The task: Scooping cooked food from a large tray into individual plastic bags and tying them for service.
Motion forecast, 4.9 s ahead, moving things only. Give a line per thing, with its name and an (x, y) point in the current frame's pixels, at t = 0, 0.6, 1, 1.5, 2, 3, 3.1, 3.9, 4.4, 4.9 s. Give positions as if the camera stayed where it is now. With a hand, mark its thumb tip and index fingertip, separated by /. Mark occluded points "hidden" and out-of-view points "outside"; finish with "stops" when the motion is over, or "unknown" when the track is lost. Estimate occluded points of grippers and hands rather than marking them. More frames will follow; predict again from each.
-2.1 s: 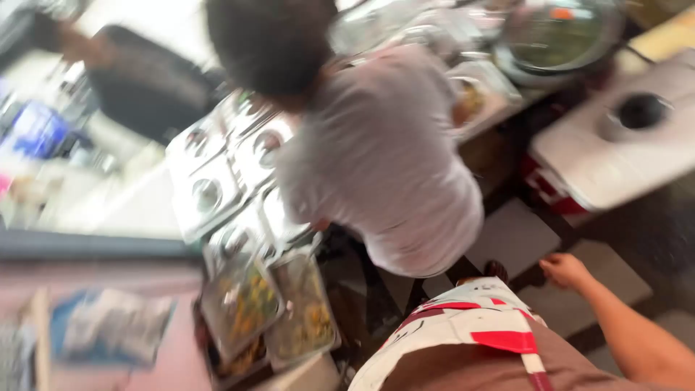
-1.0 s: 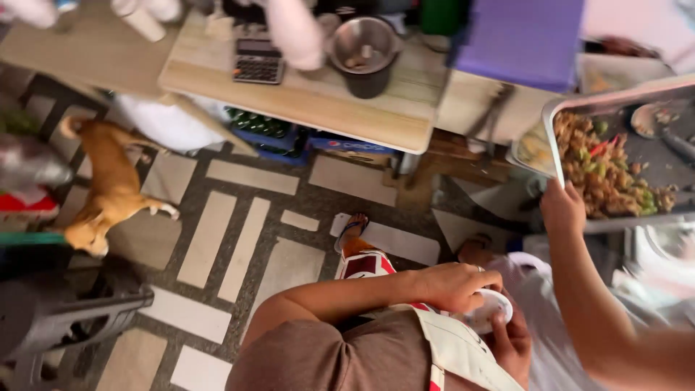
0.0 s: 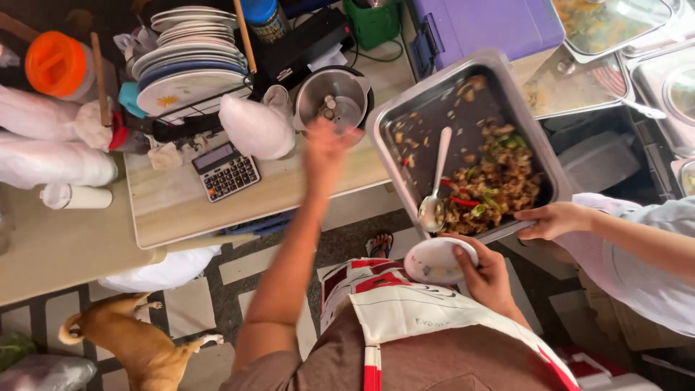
small white patterned bowl: (440, 261) (515, 295) (504, 226) (519, 111) (407, 77) (375, 65) (399, 63) (505, 86) (453, 71) (418, 54)
large steel tray of cooked meat: (469, 152) (455, 126) (488, 8) outside outside stops
clear plastic bag: hidden hidden hidden hidden hidden (362, 24) (382, 16) (442, 5) outside (422, 22)
left hand: (351, 140)/(320, 126) (391, 122)/(389, 117) outside outside (245, 84)/(211, 70) (371, 7)/(383, 4) outside outside (466, 21)/(469, 3) (407, 58)/(411, 61)
right hand: (457, 251)/(445, 238) (538, 288)/(529, 283) (529, 218)/(522, 217) (546, 98)/(546, 97) (412, 58)/(409, 53) (380, 43)/(370, 47) (396, 42)/(396, 34) (525, 67)/(522, 70) (466, 46)/(532, 4) (449, 17)/(460, 19)

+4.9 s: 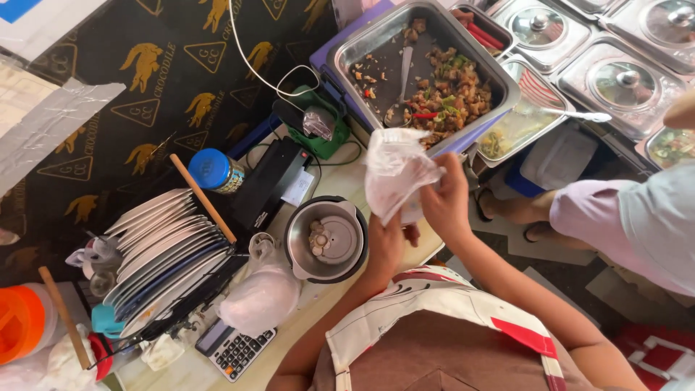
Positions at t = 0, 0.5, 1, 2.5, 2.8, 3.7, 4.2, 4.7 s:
small white patterned bowl: (404, 195) (310, 146) (337, 141) (364, 112) (375, 95) (361, 105) (397, 90) (367, 92)
metal serving spoon: (404, 83) (408, 62) (383, 96) (449, 101) (451, 84) (427, 93) (419, 68) (447, 92)
clear plastic bag: (397, 172) (320, 150) (337, 149) (365, 113) (377, 93) (360, 112) (393, 97) (365, 100)
left hand: (396, 204)/(400, 202) (329, 158)/(315, 138) (340, 150)/(342, 118) (338, 112)/(335, 99) (350, 80)/(370, 73) (327, 105)/(356, 91) (359, 80)/(395, 74) (335, 91)/(363, 81)
right hand: (425, 166)/(435, 162) (413, 91)/(401, 93) (401, 67)/(400, 61) (460, 102)/(457, 98) (461, 81)/(458, 77) (440, 84)/(434, 84) (442, 54)/(430, 58) (460, 85)/(454, 88)

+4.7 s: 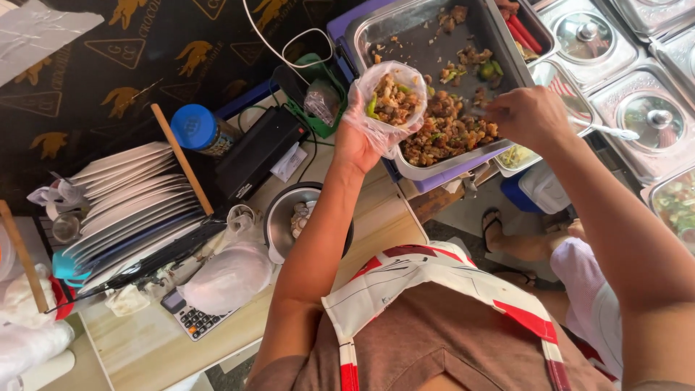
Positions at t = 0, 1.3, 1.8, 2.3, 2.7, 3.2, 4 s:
small white patterned bowl: (391, 97) (379, 85) (413, 88) (417, 94) (396, 97) (400, 100) (356, 211)
metal serving spoon: (478, 111) (460, 107) (465, 80) (475, 40) (478, 73) (494, 126) (494, 126)
clear plastic bag: (387, 104) (375, 93) (408, 97) (411, 104) (391, 106) (397, 111) (362, 203)
left hand: (355, 89)/(389, 80) (342, 80)/(373, 70) (378, 74)/(411, 72) (379, 83)/(415, 79) (359, 88)/(395, 82) (357, 104)/(393, 88) (349, 202)/(352, 180)
right hand: (494, 109)/(487, 109) (479, 103)/(474, 101) (500, 72)/(489, 74) (530, 26)/(509, 38) (505, 77)/(502, 72) (461, 128)/(449, 133) (387, 181)/(386, 176)

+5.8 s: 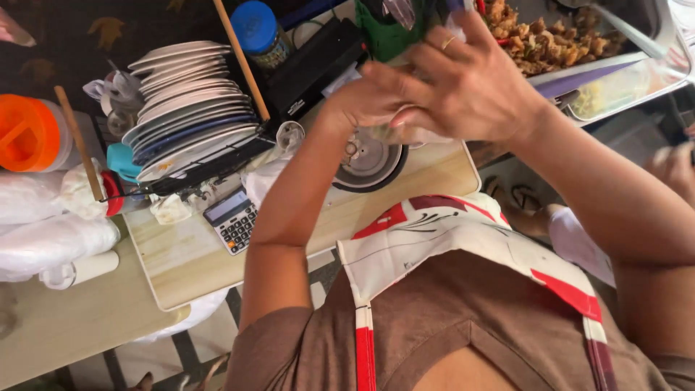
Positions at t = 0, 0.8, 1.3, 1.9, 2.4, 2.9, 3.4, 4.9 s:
clear plastic bag: (418, 130) (543, 155) (458, 166) (474, 143) (463, 152) (463, 161) (419, 158) hidden
left hand: (421, 113)/(432, 97) (502, 131)/(509, 125) (464, 153)/(471, 145) (470, 148)/(469, 142) (464, 154)/(463, 148) (463, 168)/(453, 166) (253, 170)/(229, 159) (407, 86)/(408, 80)
right hand: (386, 121)/(372, 69) (445, 147)/(447, 160) (484, 131)/(482, 150) (474, 152)/(479, 141) (468, 157)/(472, 152) (469, 169)/(468, 168) (428, 170)/(434, 161) (417, 131)/(405, 130)

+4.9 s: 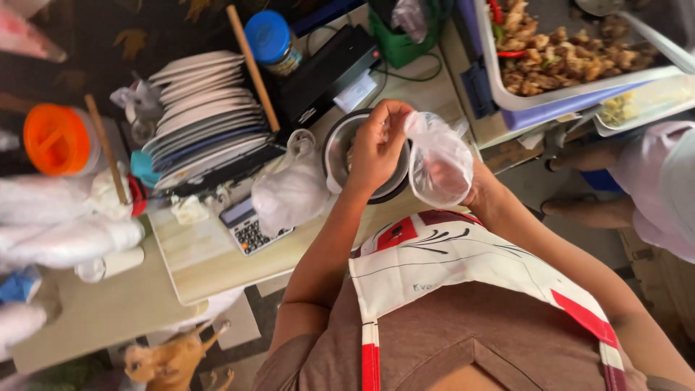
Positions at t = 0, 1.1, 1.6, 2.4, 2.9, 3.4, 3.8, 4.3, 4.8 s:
small white patterned bowl: (427, 134) (427, 134) (427, 124) (507, 175) (629, 35) outside (481, 34) (485, 29) outside
metal serving spoon: (646, 30) (646, 30) (646, 30) (646, 30) (646, 30) (646, 30) (616, 4) (657, 36) outside
clear plastic bag: (439, 161) (481, 148) (426, 127) (538, 151) (569, 51) (452, 11) (467, 44) (471, 36) outside
left hand: (411, 119)/(412, 111) (478, 196)/(496, 171) (392, 183)/(389, 153) (514, 81)/(514, 83) (555, 87)/(526, 24) (461, 27)/outside (452, 31)/(457, 17) (431, 23)/(459, 0) outside
right hand: (428, 153)/(414, 151) (449, 121)/(463, 105) (413, 109)/(416, 102) (555, 166)/(571, 72) (669, 27)/outside (581, 76)/(598, 42) (655, 28)/(657, 29) outside outside

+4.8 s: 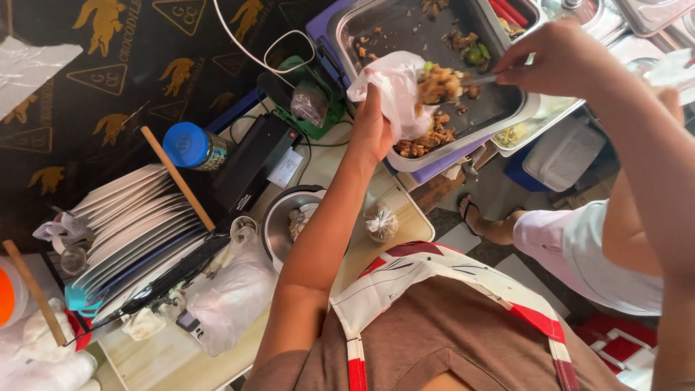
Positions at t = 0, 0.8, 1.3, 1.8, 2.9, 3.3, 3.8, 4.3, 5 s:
small white patterned bowl: (396, 96) (375, 97) (408, 91) (394, 87) (406, 83) (383, 87) (402, 91) (397, 94) (328, 181)
metal serving spoon: (467, 83) (459, 100) (448, 74) (474, 94) (495, 68) (483, 123) (464, 80) (494, 96) (480, 111)
clear plastic bag: (393, 93) (369, 98) (400, 93) (385, 92) (398, 86) (375, 91) (393, 92) (388, 98) (322, 186)
left hand: (367, 77)/(386, 61) (336, 96)/(357, 79) (362, 77)/(399, 68) (352, 84)/(377, 73) (368, 81)/(399, 71) (344, 87)/(365, 73) (368, 82)/(390, 74) (352, 92)/(381, 81) (293, 200)/(307, 180)
right hand: (502, 76)/(496, 73) (470, 97)/(463, 93) (480, 60)/(465, 66) (511, 93)/(502, 93) (528, 76)/(525, 76) (518, 112)/(507, 115) (501, 85)/(492, 81) (520, 102)/(513, 96) (361, 211)/(356, 209)

